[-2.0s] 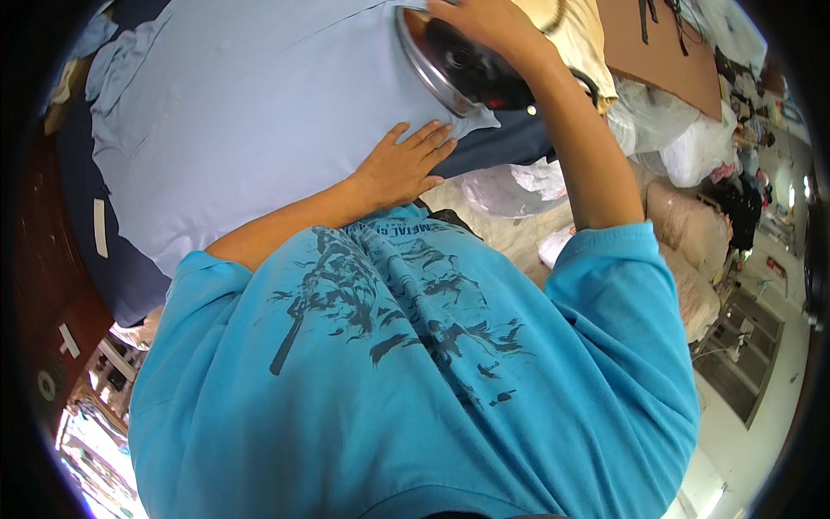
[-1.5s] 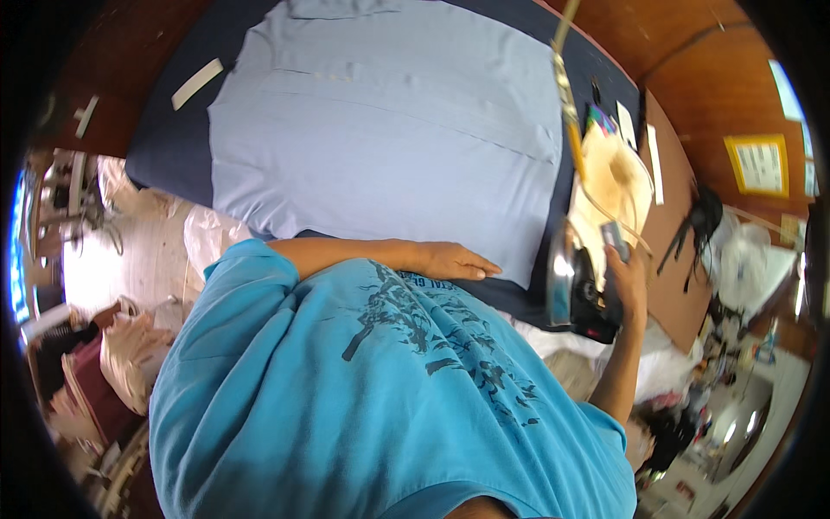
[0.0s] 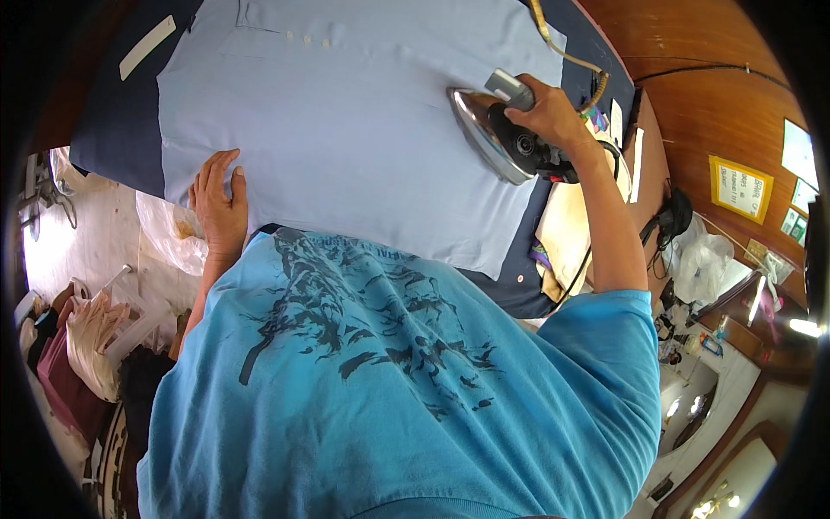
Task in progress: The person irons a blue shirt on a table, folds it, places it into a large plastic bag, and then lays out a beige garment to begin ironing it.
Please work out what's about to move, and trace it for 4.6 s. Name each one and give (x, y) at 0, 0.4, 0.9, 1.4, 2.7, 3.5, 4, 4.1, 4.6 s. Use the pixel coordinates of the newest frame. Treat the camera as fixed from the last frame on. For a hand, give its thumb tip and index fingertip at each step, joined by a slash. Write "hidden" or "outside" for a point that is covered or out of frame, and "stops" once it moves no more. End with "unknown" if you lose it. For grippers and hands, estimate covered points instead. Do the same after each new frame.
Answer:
steam iron: (508, 130) (486, 134) (386, 209) (346, 220) (496, 188) (534, 213) (555, 198) (543, 176) (569, 138)
light blue button shirt: (350, 123) (339, 146) (333, 150) (332, 142) (360, 170) (366, 124) (377, 126) (376, 123) (363, 114)
left hand: (237, 171)/(236, 151) (228, 177)/(224, 158) (236, 212)/(237, 205) (232, 207)/(233, 200) (396, 264)/(411, 233) (443, 282)/(459, 266) (319, 207)/(325, 185) (303, 214)/(305, 192) (284, 222)/(288, 207)
right hand: (509, 110)/(516, 77) (484, 118)/(487, 82) (394, 217)/(390, 175) (357, 228)/(338, 190) (502, 170)/(501, 142) (550, 198)/(553, 193) (574, 181)/(577, 178) (562, 154)/(564, 153) (586, 115)/(588, 109)

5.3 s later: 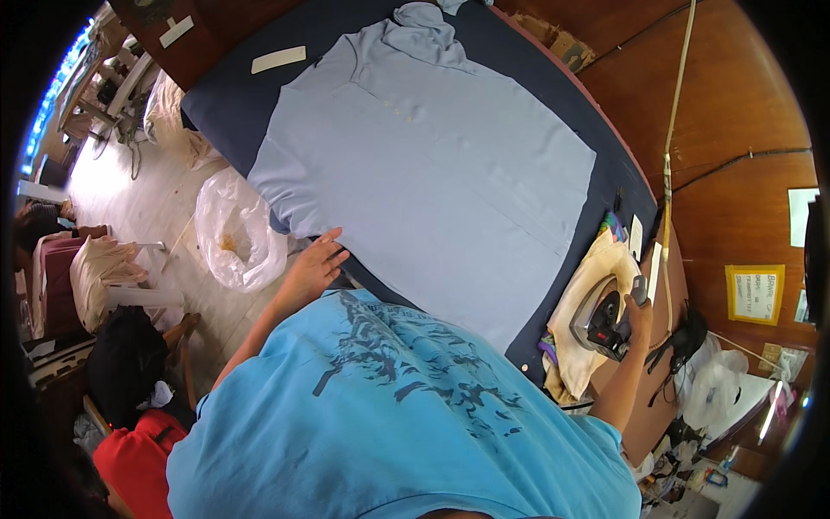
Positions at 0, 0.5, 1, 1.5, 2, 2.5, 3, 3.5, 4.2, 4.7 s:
steam iron: (607, 317) (636, 282) hidden hidden hidden hidden hidden hidden hidden hidden
light blue button shirt: (425, 175) (416, 170) (413, 154) (199, 203) (79, 236) (51, 203) hidden hidden hidden (74, 89)
left hand: (327, 243)/(340, 231) (340, 244)/(348, 234) (347, 252)/(358, 248) (113, 287)/(115, 278) (38, 295)/(35, 287) unknown
right hand: (628, 296)/(641, 297) (521, 141)/(527, 124) (483, 68)/(488, 64) (304, 1)/outside (133, 57)/(133, 54) (80, 77)/(81, 70) unknown

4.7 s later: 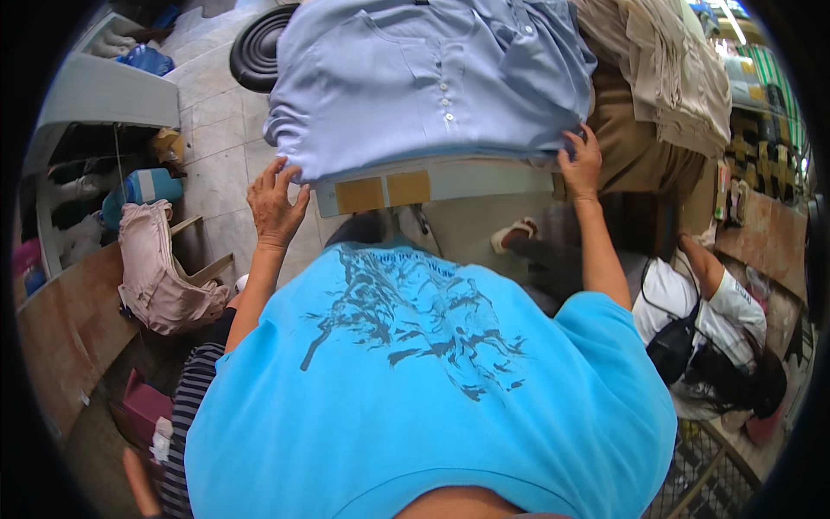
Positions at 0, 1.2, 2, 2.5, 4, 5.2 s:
light blue button shirt: (428, 84) (431, 84) (423, 96) (425, 86) (474, 61) hidden
left hand: (300, 186)/(295, 168) (332, 22)/(324, 23) (315, 5)/outside (475, 137)/(489, 121) (561, 56)/(567, 31) (554, 510)/(558, 511)
right hand: (565, 150)/(565, 135) (487, 23)/(491, 22) outside (535, 46)/(541, 31) (525, 276)/(531, 262) outside

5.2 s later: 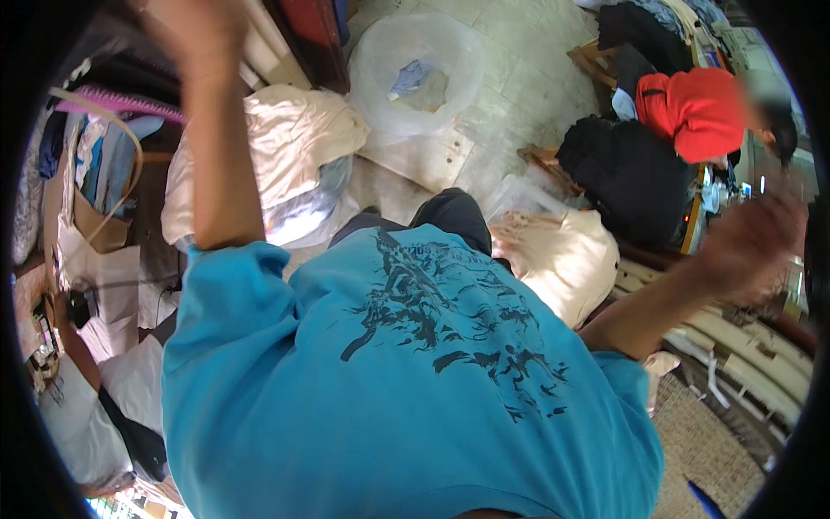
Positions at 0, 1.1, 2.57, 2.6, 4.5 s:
beige garment: (431, 91) hidden (405, 94) (407, 86) hidden
left hand: outside (409, 69)/(389, 64) (402, 78)/(395, 76) (404, 69)/(398, 69) unknown
right hand: (788, 235)/(794, 208) (503, 154)/(506, 150) (490, 135)/(489, 135) (490, 129)/(489, 130) unknown

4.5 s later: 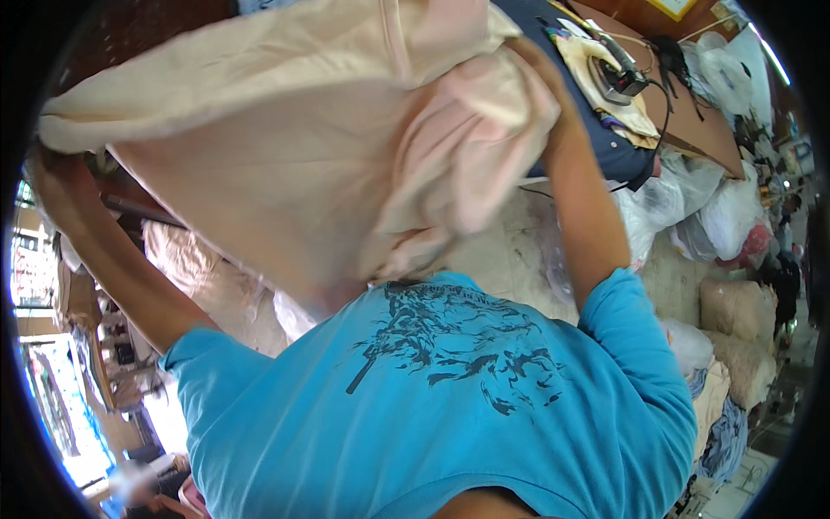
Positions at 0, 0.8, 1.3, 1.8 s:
beige garment: (337, 143) (412, 132) (419, 67) hidden
right hand: (484, 35)/(455, 34) (532, 80)/(528, 80) outside unknown

